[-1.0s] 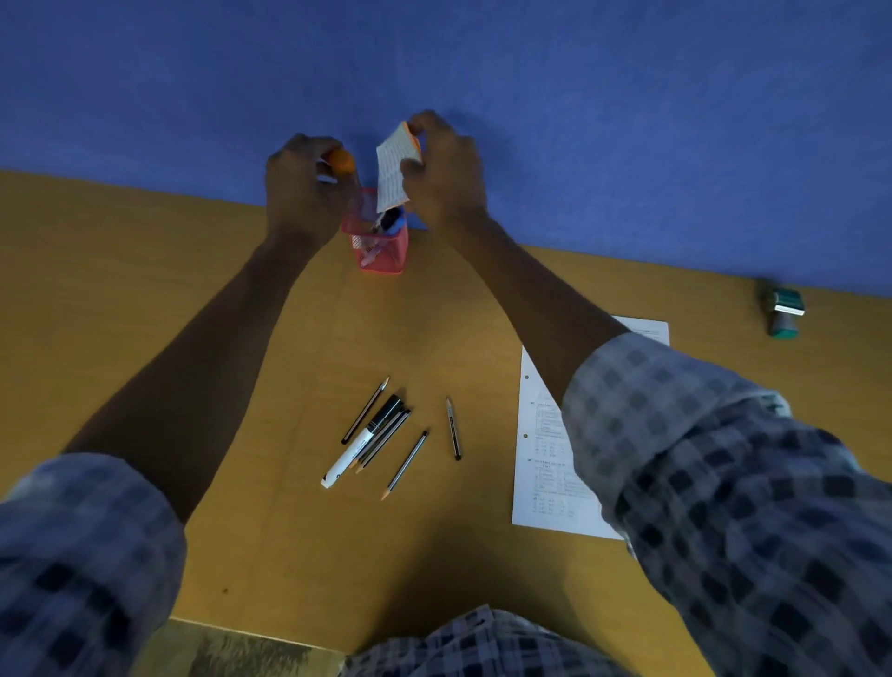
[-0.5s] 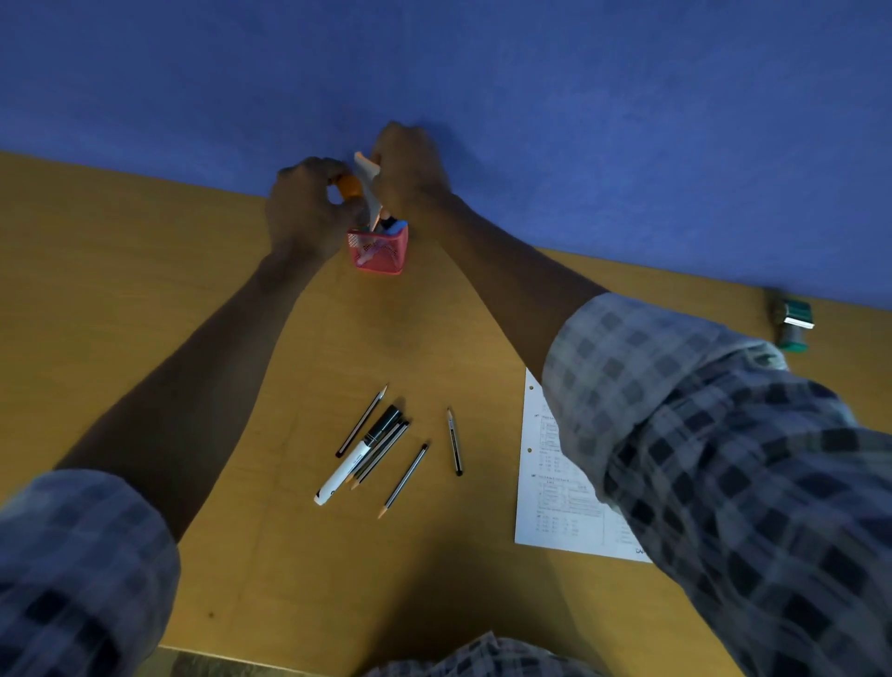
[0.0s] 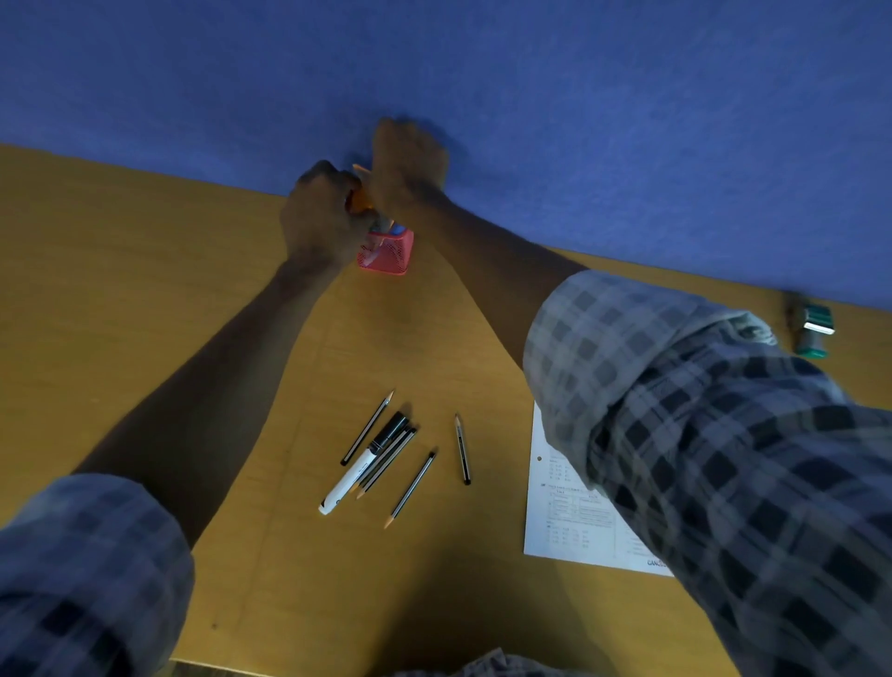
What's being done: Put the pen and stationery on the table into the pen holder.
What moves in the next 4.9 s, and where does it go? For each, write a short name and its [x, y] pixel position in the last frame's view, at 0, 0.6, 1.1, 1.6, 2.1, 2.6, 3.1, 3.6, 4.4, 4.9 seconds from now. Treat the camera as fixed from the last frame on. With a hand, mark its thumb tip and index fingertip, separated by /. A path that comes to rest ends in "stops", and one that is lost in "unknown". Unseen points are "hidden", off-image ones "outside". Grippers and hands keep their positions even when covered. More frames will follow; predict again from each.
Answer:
orange-capped glue stick: [360, 201] [359, 219] stops
small orange and white notepad: [365, 181] [373, 196] stops
white marker with black cap: [362, 463] [362, 463] [362, 463] [391, 427] [364, 446] [344, 225] [350, 173] [351, 184] stops
black ballpoint pen: [463, 449] [463, 449] [463, 449] [462, 455] [449, 410] [434, 231] [412, 169] hidden hidden hidden
left hand: [376, 217]/[360, 203] [378, 223]/[346, 182] [382, 341]/[367, 340] [397, 431]/[391, 421] [393, 404]/[393, 395] [335, 177]/[331, 169] [349, 133]/[342, 120] [355, 180]/[346, 170] [386, 361]/[379, 347] [373, 409]/[374, 409]
right hand: [365, 148]/[383, 131] [368, 142]/[392, 138] [418, 314]/[430, 301] [452, 425]/[462, 408] [442, 389]/[443, 368] [458, 216]/[450, 214] [436, 148]/[427, 145] [409, 174]/[407, 173] [414, 342]/[418, 332] [402, 455]/[385, 429]

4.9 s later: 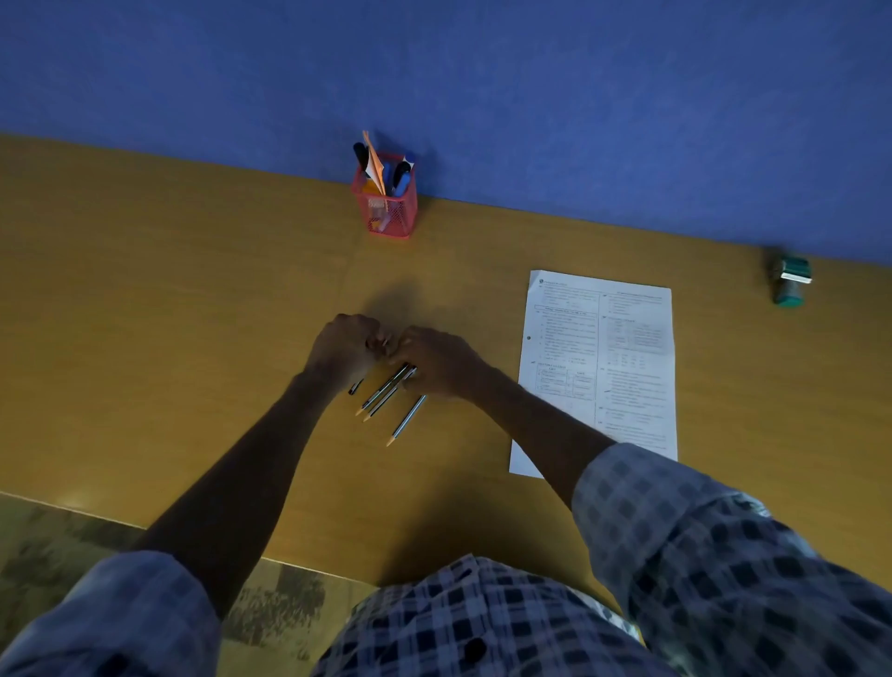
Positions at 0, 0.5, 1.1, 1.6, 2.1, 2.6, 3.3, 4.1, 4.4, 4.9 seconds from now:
black ballpoint pen: [367, 368] [377, 344] [336, 237] [348, 157] [355, 170] hidden hidden hidden hidden hidden
pair of striped pencils: [386, 392] [385, 388] [410, 274] [418, 132] [396, 147] hidden hidden hidden hidden hidden
single striped pencil: [408, 417] [408, 417] [408, 417] [408, 417] [408, 417] [408, 417] [409, 416] [414, 334] [417, 286] [416, 153]
left hand: [380, 347]/[380, 349] [377, 352]/[381, 347] [329, 215]/[324, 208] [335, 143]/[335, 138] [346, 169]/[353, 183] [365, 200]/[350, 204] [433, 396]/[421, 386] [400, 323]/[401, 325] [388, 300]/[399, 306] [390, 326]/[376, 297]
right hand: [403, 383]/[389, 363] [406, 376]/[398, 374] [423, 276]/[420, 264] [443, 133]/[435, 137] [401, 147]/[404, 143] [403, 126]/[410, 121] [444, 275]/[443, 264] [423, 360]/[422, 343] [434, 285]/[427, 278] [437, 144]/[432, 140]

